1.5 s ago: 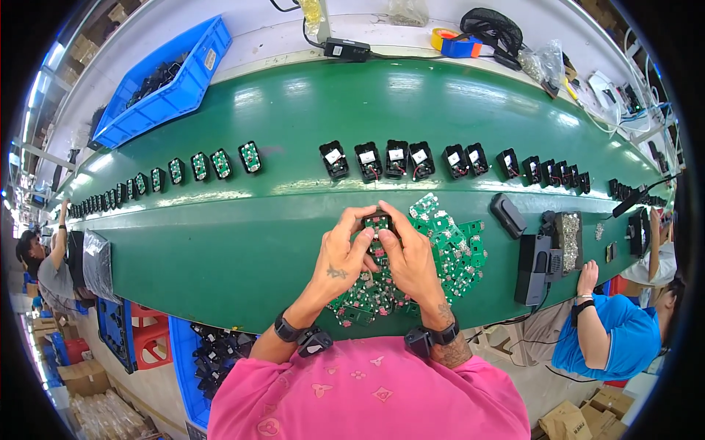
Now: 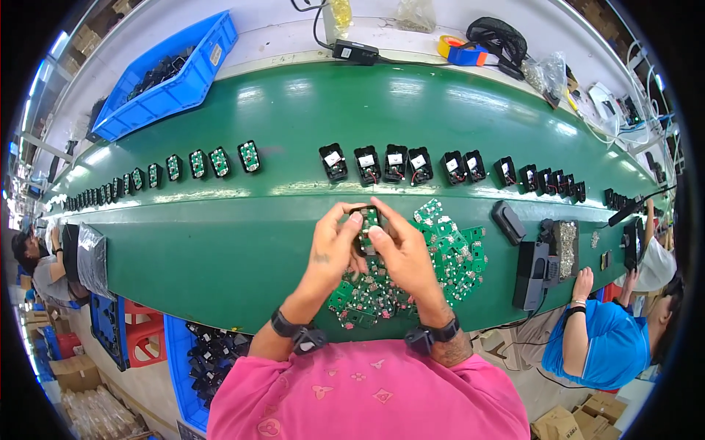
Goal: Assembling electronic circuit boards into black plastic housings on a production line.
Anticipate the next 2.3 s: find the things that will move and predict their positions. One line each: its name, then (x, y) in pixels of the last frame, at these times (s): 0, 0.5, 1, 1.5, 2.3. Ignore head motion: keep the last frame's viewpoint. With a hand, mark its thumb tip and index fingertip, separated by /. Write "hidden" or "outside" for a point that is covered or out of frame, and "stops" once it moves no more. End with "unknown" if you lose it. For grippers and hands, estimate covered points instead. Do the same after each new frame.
black plastic housing with green circuit board: (367, 229) (367, 228) (364, 239) (366, 233) (294, 149)
left hand: (356, 216)/(363, 213) (356, 216)/(360, 217) (354, 224)/(358, 217) (356, 219)/(365, 226) (322, 167)/(305, 138)
right hand: (379, 231)/(376, 203) (369, 250)/(379, 200) (358, 260)/(367, 212) (367, 248)/(372, 209) (405, 253)/(413, 232)

